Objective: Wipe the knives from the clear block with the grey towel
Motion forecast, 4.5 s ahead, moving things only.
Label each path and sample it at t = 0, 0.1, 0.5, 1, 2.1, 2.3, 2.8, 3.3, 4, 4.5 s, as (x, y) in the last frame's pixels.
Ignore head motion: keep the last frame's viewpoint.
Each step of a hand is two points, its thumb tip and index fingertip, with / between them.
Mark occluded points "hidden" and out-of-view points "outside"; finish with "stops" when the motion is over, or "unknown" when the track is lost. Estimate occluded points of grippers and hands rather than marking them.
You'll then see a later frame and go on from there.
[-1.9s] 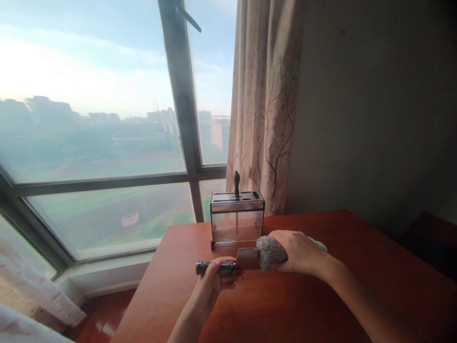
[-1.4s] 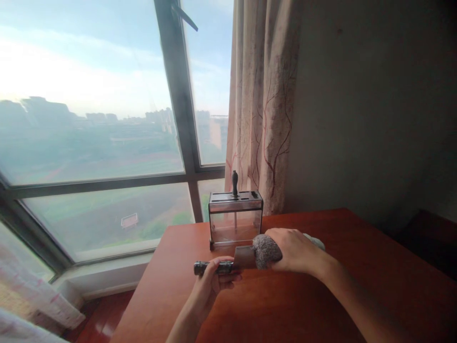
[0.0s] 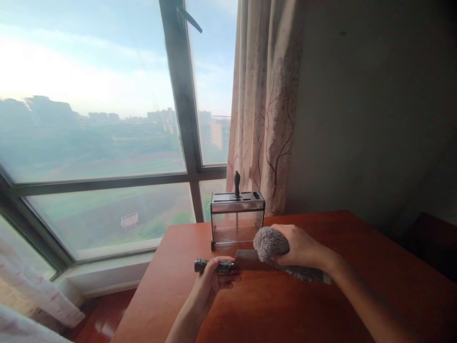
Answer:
steel cleaver with black handle: (246, 259) (246, 259) (244, 260) (240, 247) (240, 244) (239, 242) (242, 247) (242, 243) (252, 237) (253, 235)
fluffy grey towel: (274, 248) (271, 249) (265, 254) (289, 254) (283, 264) (281, 265) (288, 260) (277, 264) (267, 256) (271, 254)
left hand: (221, 257)/(231, 261) (221, 258)/(232, 261) (221, 257)/(232, 260) (213, 253)/(223, 254) (214, 252)/(220, 253) (213, 252)/(219, 253) (216, 253)/(224, 257) (216, 253)/(223, 253) (221, 259)/(230, 253) (224, 257)/(232, 254)
right hand: (275, 258)/(270, 241) (272, 262)/(267, 244) (267, 267)/(259, 250) (284, 241)/(281, 231) (275, 246)/(273, 241) (275, 248)/(272, 243) (280, 246)/(275, 236) (288, 244)/(282, 242) (289, 236)/(272, 228) (299, 242)/(280, 232)

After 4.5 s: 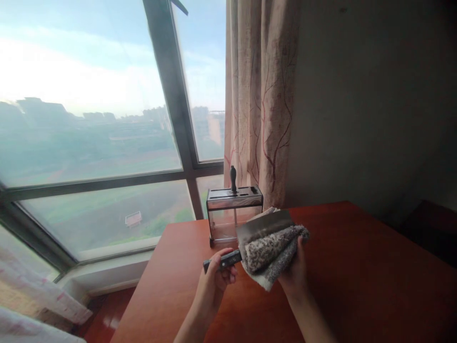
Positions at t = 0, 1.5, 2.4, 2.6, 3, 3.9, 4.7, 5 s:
steel cleaver with black handle: (251, 232) (267, 229) (260, 235) (264, 233) (266, 230) (262, 236) (260, 230) (258, 233)
fluffy grey towel: (271, 250) (249, 266) (284, 244) (269, 253) (246, 265) (282, 246) (245, 265) (267, 255)
left hand: (222, 255)/(230, 251) (231, 260)/(238, 247) (226, 258)/(234, 252) (231, 261)/(236, 250) (230, 259)/(235, 247) (227, 258)/(233, 251) (222, 255)/(226, 241) (223, 257)/(230, 249)
right hand: (299, 236)/(279, 226) (259, 250)/(256, 243) (305, 236)/(294, 228) (289, 238)/(275, 232) (257, 252)/(256, 241) (302, 236)/(291, 229) (252, 254)/(255, 243) (279, 238)/(275, 235)

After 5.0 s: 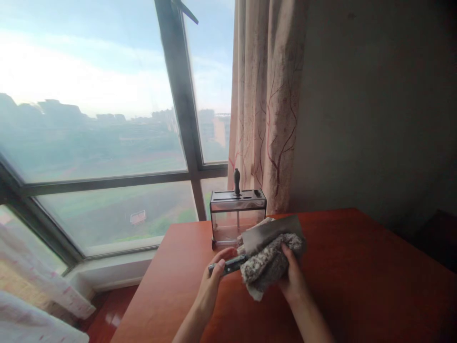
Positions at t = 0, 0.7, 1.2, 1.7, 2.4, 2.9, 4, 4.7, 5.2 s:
steel cleaver with black handle: (260, 237) (252, 244) (253, 245) (263, 236) (265, 238) (272, 241) (258, 243) (260, 238) (230, 249)
fluffy grey towel: (268, 260) (294, 247) (288, 253) (277, 256) (280, 252) (277, 255) (237, 263) (240, 260) (199, 257)
left hand: (224, 260)/(232, 252) (215, 257)/(227, 258) (219, 257)/(228, 257) (230, 261)/(238, 259) (230, 261)/(237, 263) (239, 268)/(237, 254) (218, 258)/(225, 246) (251, 295)/(250, 270) (203, 256)/(201, 243)
right hand: (282, 243)/(278, 240) (290, 244)/(294, 242) (301, 238)/(292, 234) (305, 247)/(287, 240) (297, 242)/(285, 236) (294, 243)/(278, 237) (265, 267)/(264, 252) (268, 257)/(265, 242) (252, 261)/(238, 257)

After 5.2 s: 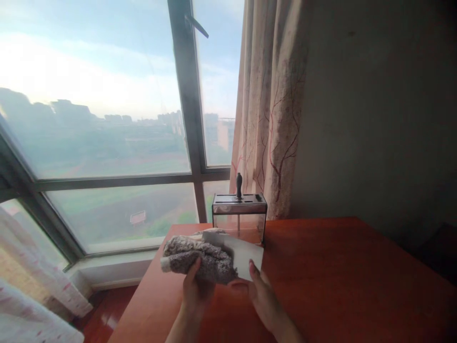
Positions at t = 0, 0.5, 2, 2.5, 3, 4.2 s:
steel cleaver with black handle: (230, 252) (227, 262) (214, 273) (214, 277) hidden (215, 276)
fluffy grey towel: (200, 258) (195, 259) (186, 253) (188, 254) (188, 251) (176, 258)
left hand: (204, 258)/(202, 244) (197, 252)/(199, 243) (185, 247)/(190, 240) (195, 250)/(196, 244) (194, 249)/(196, 243) (182, 253)/(181, 248)
right hand: (251, 264)/(238, 260) (238, 280)/(237, 276) (227, 294)/(227, 301) (226, 297)/(223, 300) unknown

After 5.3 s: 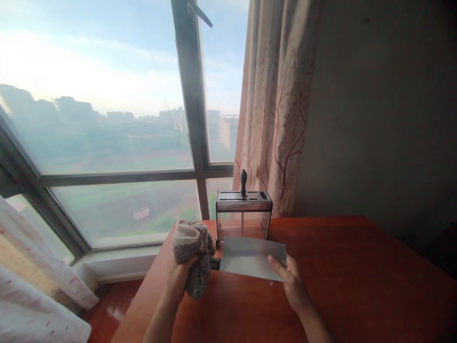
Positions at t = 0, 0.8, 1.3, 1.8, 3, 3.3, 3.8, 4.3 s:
steel cleaver with black handle: (243, 257) (244, 255) (239, 251) (232, 258) (232, 258) (232, 257) (228, 267) (216, 269)
fluffy grey towel: hidden (184, 257) (196, 252) hidden (185, 252) (193, 253) (199, 258) (180, 256)
right hand: (271, 256)/(267, 256) (272, 252)/(271, 256) (266, 258)/(263, 261) (249, 270)/(244, 270) (252, 267)/(253, 280) (252, 268)/(251, 278) (237, 285)/(237, 293) (235, 291)/(237, 302)

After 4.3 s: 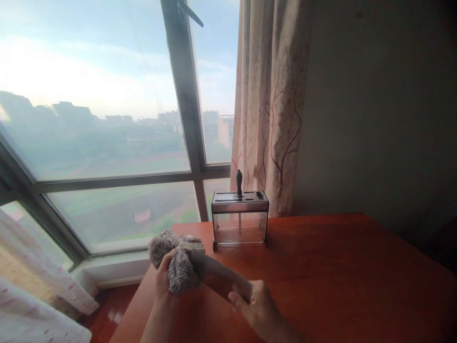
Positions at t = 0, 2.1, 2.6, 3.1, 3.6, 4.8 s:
steel cleaver with black handle: (211, 272) (232, 269) (232, 260) (228, 254) (226, 257) (219, 274)
fluffy grey towel: (176, 260) hidden hidden (195, 262) (198, 262) hidden
right hand: (231, 295)/(233, 306) (264, 266)/(261, 269) (264, 265)/(260, 260) (252, 270)/(251, 270) (245, 279)/(244, 280) (235, 295)/(231, 296)

